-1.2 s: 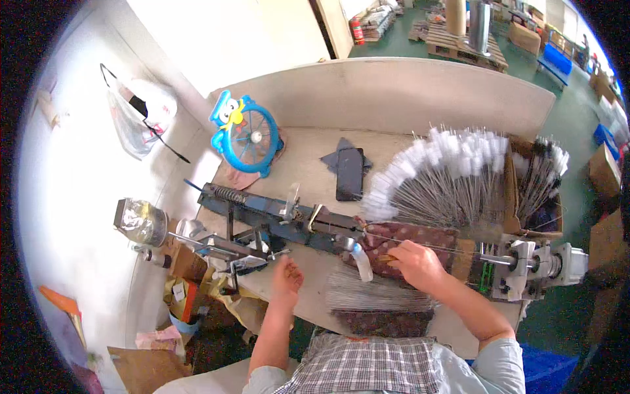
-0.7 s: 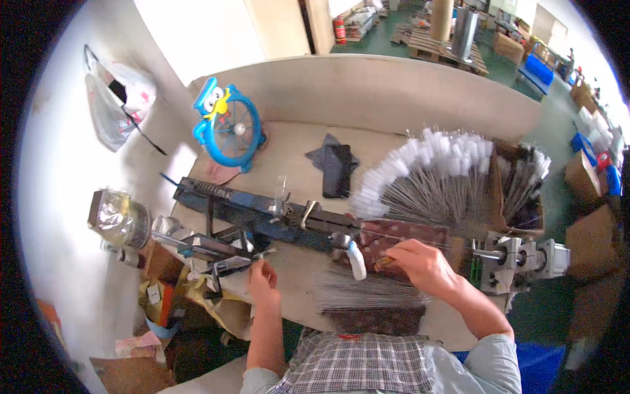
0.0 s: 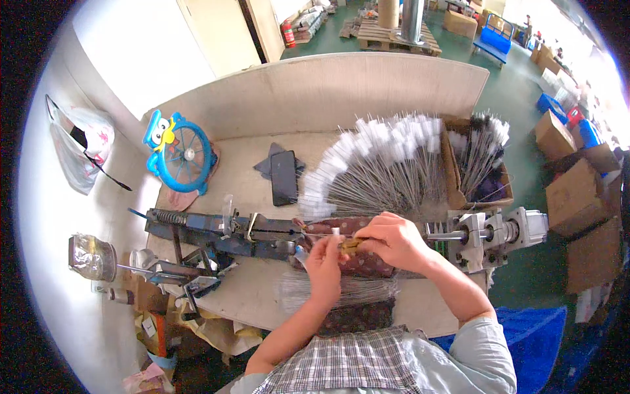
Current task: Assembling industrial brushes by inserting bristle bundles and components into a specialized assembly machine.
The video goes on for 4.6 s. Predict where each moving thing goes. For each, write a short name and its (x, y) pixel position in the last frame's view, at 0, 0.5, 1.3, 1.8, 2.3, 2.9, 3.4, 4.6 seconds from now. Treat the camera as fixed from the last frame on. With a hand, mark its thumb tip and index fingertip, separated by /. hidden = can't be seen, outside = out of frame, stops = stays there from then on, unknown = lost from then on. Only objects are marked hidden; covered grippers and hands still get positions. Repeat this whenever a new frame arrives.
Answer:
white bristle bundle: (336, 233) (318, 234) (314, 231) (323, 235) stops
left hand: (333, 238)/(338, 238) (313, 242)/(327, 247) (314, 239)/(319, 239) (320, 239)/(323, 237) (311, 240)/(318, 237) (310, 241)/(321, 236) (320, 239)/(323, 236) (315, 237)/(319, 231)
right hand: (364, 246)/(362, 235) (331, 236)/(327, 228) (327, 246)/(322, 234) (336, 247)/(333, 230) (329, 247)/(323, 234) (325, 243)/(324, 224) (336, 245)/(331, 232) (335, 245)/(335, 231)

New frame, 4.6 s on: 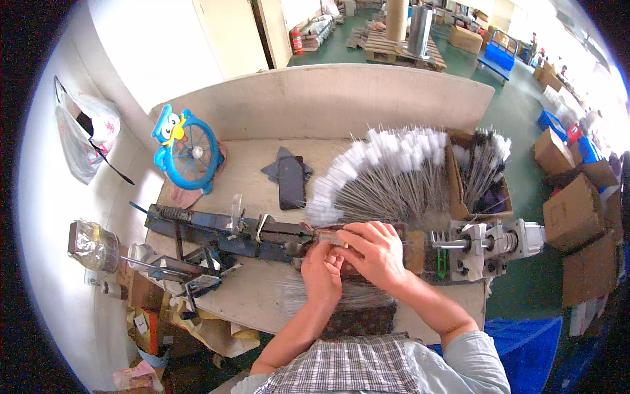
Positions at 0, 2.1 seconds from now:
white bristle bundle: (330, 237) (362, 267)
left hand: (322, 243)/(326, 237) (281, 246)/(305, 256)
right hand: (342, 251)/(343, 237) (424, 290)/(419, 282)

